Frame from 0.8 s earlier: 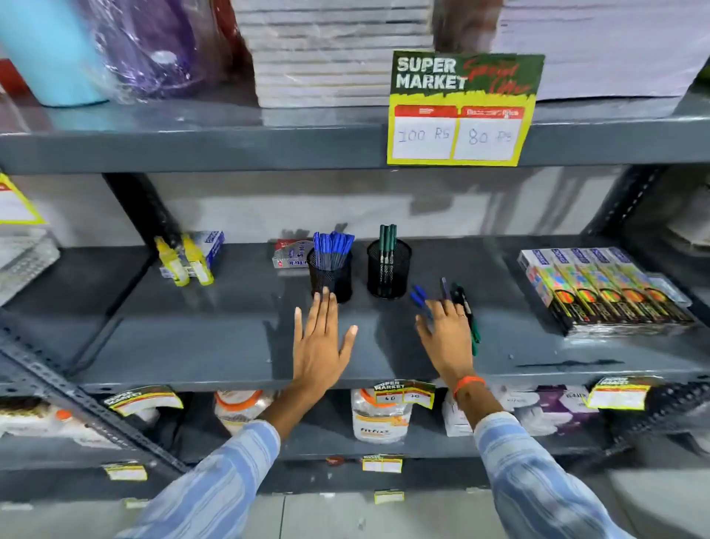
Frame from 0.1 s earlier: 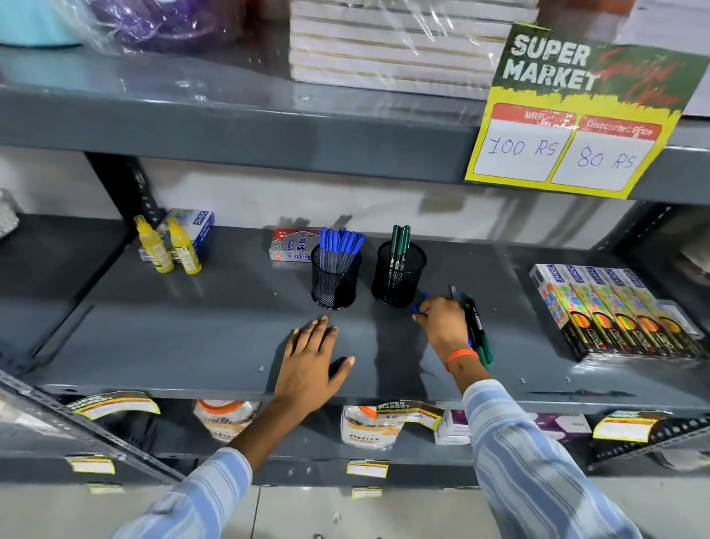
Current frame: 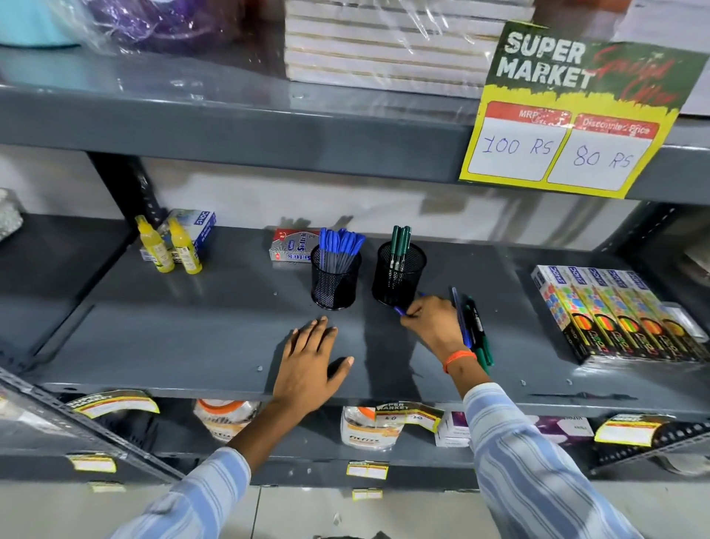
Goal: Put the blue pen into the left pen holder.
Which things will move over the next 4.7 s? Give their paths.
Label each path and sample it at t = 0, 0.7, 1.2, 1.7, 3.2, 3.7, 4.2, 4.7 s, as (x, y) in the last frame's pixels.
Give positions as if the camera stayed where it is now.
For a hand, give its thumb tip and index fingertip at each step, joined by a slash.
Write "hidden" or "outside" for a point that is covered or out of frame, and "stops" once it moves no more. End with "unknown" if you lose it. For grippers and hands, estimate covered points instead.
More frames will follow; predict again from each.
blue ballpoint pen: (404, 313) (356, 230) hidden hidden hidden hidden hidden hidden
blue ballpoint pen: (445, 318) (445, 318) (445, 318) (428, 306) hidden hidden hidden hidden
blue ballpoint pen: (459, 315) (459, 315) (459, 315) (459, 315) (459, 315) (455, 310) (423, 312) (361, 229)
right hand: (405, 320)/(409, 318) (358, 226)/(362, 210) (389, 253)/(391, 247) (428, 312)/(429, 309) (431, 277)/(429, 265) (448, 324)/(453, 318) (419, 300)/(421, 286) (357, 221)/(361, 199)

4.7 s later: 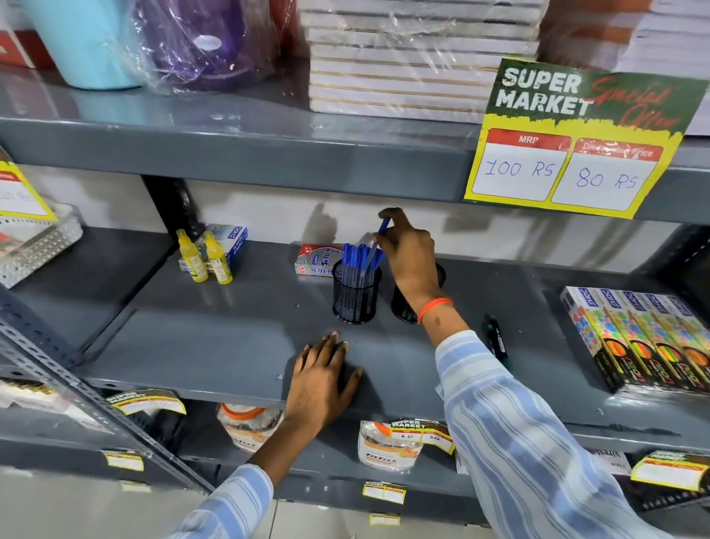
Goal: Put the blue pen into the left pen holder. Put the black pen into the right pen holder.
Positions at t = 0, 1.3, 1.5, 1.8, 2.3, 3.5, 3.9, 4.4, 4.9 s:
black pen with green cap: (495, 349) (495, 349) (499, 339) (497, 338) (456, 360) (429, 275) hidden hidden hidden
black pen with green cap: (500, 342) (500, 342) (500, 342) (500, 342) (500, 342) hidden (497, 342) (486, 274) (428, 270)
right hand: (377, 237)/(382, 216) (486, 364)/(495, 356) (485, 363)/(494, 350) (486, 361)/(495, 339) (456, 373)/(467, 369) (442, 263)/(451, 238) (488, 364)/(502, 363) (484, 270)/(503, 248) (429, 268)/(436, 241)

